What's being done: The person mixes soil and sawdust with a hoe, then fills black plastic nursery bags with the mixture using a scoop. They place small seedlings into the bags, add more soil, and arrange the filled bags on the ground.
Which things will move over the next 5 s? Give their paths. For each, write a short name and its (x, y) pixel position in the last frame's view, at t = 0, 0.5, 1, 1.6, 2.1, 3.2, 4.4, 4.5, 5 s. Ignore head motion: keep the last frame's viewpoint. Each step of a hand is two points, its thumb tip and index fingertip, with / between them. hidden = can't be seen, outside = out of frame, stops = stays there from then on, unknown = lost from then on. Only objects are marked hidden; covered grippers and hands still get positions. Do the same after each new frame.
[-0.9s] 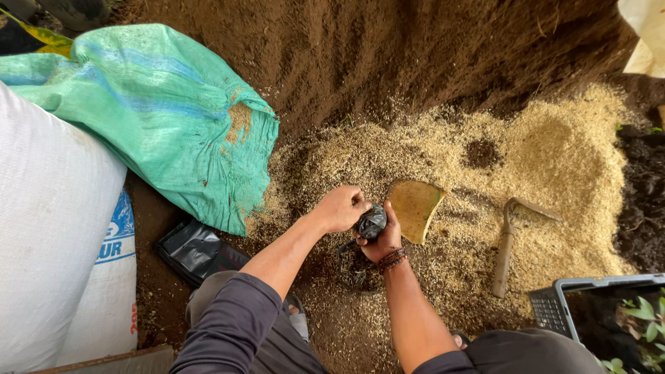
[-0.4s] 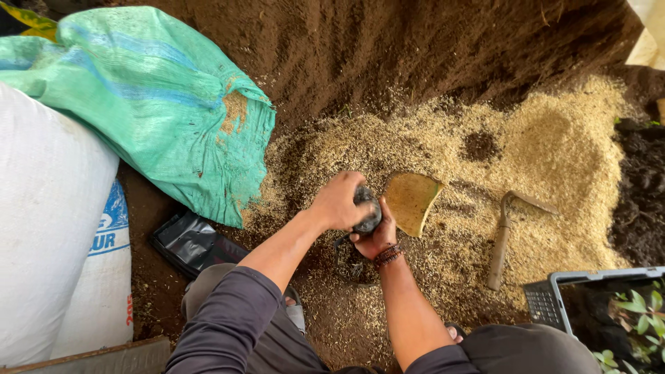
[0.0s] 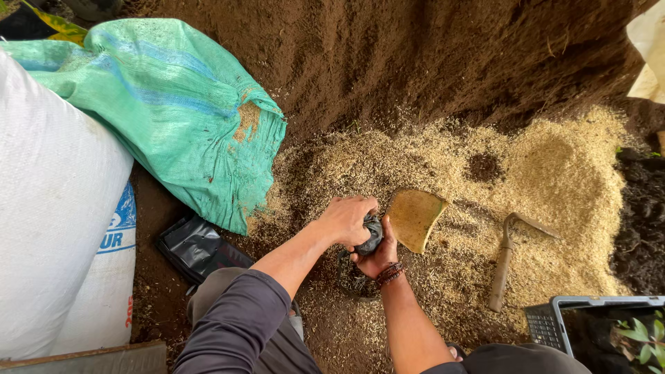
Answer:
small crumpled black plastic seedling bag: (369, 235) (382, 230) (345, 169) (347, 150) (343, 152) outside hidden hidden hidden
seedling with root ball: hidden hidden (387, 227) (374, 249) (368, 252) (364, 245) (377, 250) (379, 255) (379, 248)
open black nursery bag: (355, 276) (355, 276) (355, 276) (355, 276) (355, 276) (355, 276) (375, 255) stops
left hand: (359, 237)/(370, 218) (369, 230)/(378, 214) (322, 163)/(318, 163) (310, 150)/(301, 149) (306, 152)/(296, 153) outside (370, 256)/(369, 250) (372, 259)/(367, 247) (369, 253)/(366, 249)
right hand: (388, 213)/(356, 219) (394, 216)/(361, 213) (399, 218)/(386, 207) (371, 258)/(373, 237) (357, 272)/(353, 245) (366, 217)/(364, 209) (385, 257)/(381, 244) (386, 255)/(381, 241) (386, 248)/(383, 241)

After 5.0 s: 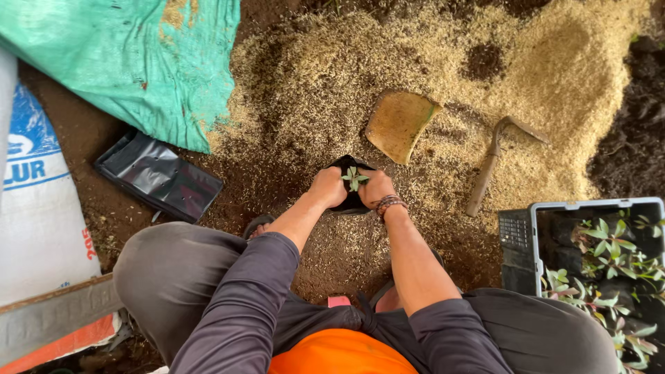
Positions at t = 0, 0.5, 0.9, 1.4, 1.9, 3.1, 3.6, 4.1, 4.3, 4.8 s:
seedling with root ball: (353, 180) (342, 182) (342, 182) (342, 182) (342, 182) (348, 184) (360, 169) (349, 180) (342, 183) (328, 187)
handful of brown soil mix: hidden hidden hidden hidden hidden (219, 205) (343, 168) hidden hidden hidden
left hand: (341, 186)/(338, 180) (209, 116)/(182, 93) (146, 373)/(141, 372) outside outside (234, 214)/(231, 201) (351, 182)/(350, 166) (290, 169)/(294, 169) (201, 253)/(206, 263) outside
right hand: (361, 180)/(358, 170) (372, 142)/(372, 141) (357, 120)/(357, 103) (353, 134)/(357, 123) (374, 152)/(375, 144) (342, 196)/(353, 171) (360, 169)/(365, 166) (355, 171)/(360, 166) (351, 168)/(358, 161) (331, 168)/(337, 163)

